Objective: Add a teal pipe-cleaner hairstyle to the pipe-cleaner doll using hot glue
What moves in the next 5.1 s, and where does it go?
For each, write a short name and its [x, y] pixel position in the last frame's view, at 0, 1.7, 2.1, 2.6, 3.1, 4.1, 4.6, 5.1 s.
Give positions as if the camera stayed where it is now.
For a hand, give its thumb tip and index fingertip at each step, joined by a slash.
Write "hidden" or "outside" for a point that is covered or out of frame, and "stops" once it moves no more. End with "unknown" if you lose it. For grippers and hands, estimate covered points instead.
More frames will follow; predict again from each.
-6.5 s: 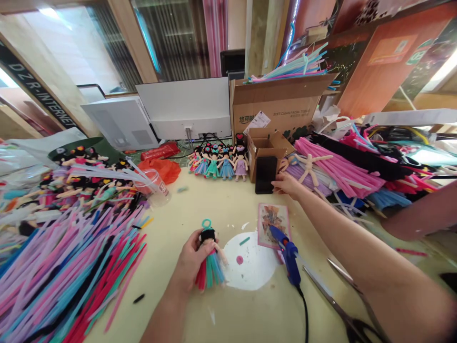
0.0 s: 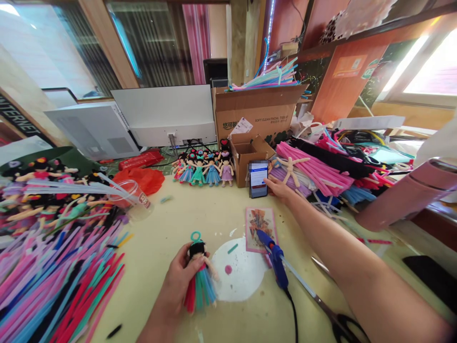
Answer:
left hand: [206, 255]/[201, 246] [202, 256]/[199, 245] [195, 257]/[195, 246] [193, 258]/[192, 246] [193, 259]/[193, 245] [194, 256]/[194, 246] [196, 257]/[197, 246] [203, 261]/[202, 249]
right hand: [262, 178]/[261, 181] [268, 182]/[266, 184] [401, 215]/[363, 204] unknown

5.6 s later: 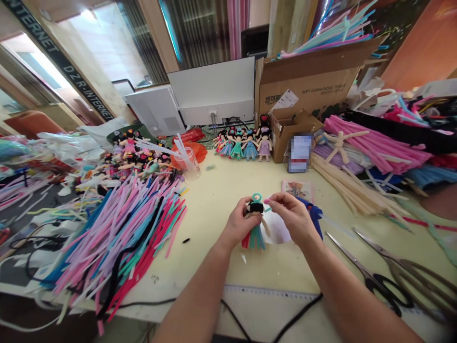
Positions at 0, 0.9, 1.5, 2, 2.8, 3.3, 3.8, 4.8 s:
left hand: [261, 217]/[257, 202] [265, 220]/[263, 206] stops

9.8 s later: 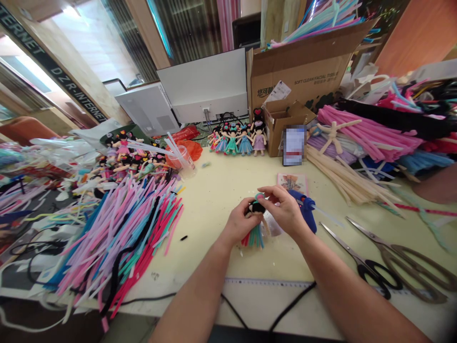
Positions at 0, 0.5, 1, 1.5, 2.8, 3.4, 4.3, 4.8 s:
pipe-cleaner doll with red and teal skirt: [254, 223] [255, 224] [254, 225] [254, 222] [250, 220] [242, 213] [245, 204] [245, 204]
small pink pipe-cleaner coil: hidden hidden hidden [259, 196] [253, 194] [237, 188] [242, 179] [238, 180]
left hand: [260, 216]/[260, 201] [261, 217]/[260, 202] [261, 217]/[260, 202] [260, 215]/[259, 201] [256, 213]/[253, 198] [247, 204]/[243, 195] [241, 200]/[243, 200] [239, 200]/[238, 203]
right hand: [260, 197]/[258, 191] [260, 196]/[259, 190] [260, 196]/[259, 191] [262, 194]/[259, 190] [263, 195]/[257, 189] [248, 212]/[251, 204] [247, 210]/[248, 202] [250, 211]/[246, 195]

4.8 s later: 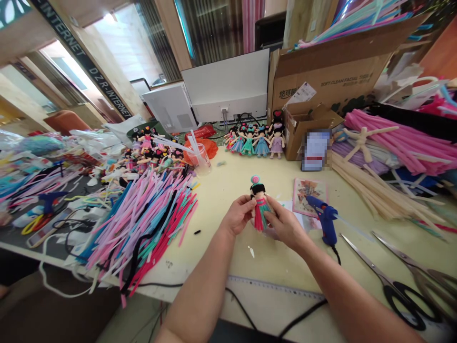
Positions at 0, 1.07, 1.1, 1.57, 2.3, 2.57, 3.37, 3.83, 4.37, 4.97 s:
pipe-cleaner doll with red and teal skirt: [261, 205] [252, 215] [252, 215] [254, 220] [264, 243] [265, 244] [264, 237] [263, 231] [257, 216] [260, 210]
small pink pipe-cleaner coil: [255, 180] [243, 192] [243, 192] [256, 192] [280, 217] [282, 219] [277, 208] [266, 199] [255, 191] [258, 183]
left hand: [256, 200]/[253, 203] [236, 187]/[248, 188] [236, 187]/[248, 188] [253, 199]/[261, 197] [267, 218]/[284, 218] [269, 220]/[285, 223] [269, 214]/[280, 212] [273, 211]/[274, 210] [253, 195]/[258, 196] [241, 188]/[248, 190]
right hand: [265, 212]/[261, 196] [257, 220]/[257, 219] [257, 221]/[257, 220] [270, 204]/[269, 213] [286, 220]/[271, 210] [288, 224]/[278, 214] [288, 205]/[275, 201] [274, 204]/[272, 201] [274, 200]/[275, 209] [262, 219]/[260, 211]

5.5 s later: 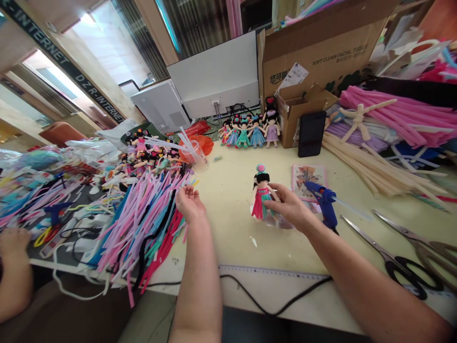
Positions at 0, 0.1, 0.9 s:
left hand: [182, 187]/[185, 188] [185, 184]/[188, 188] [241, 185]/[240, 190]

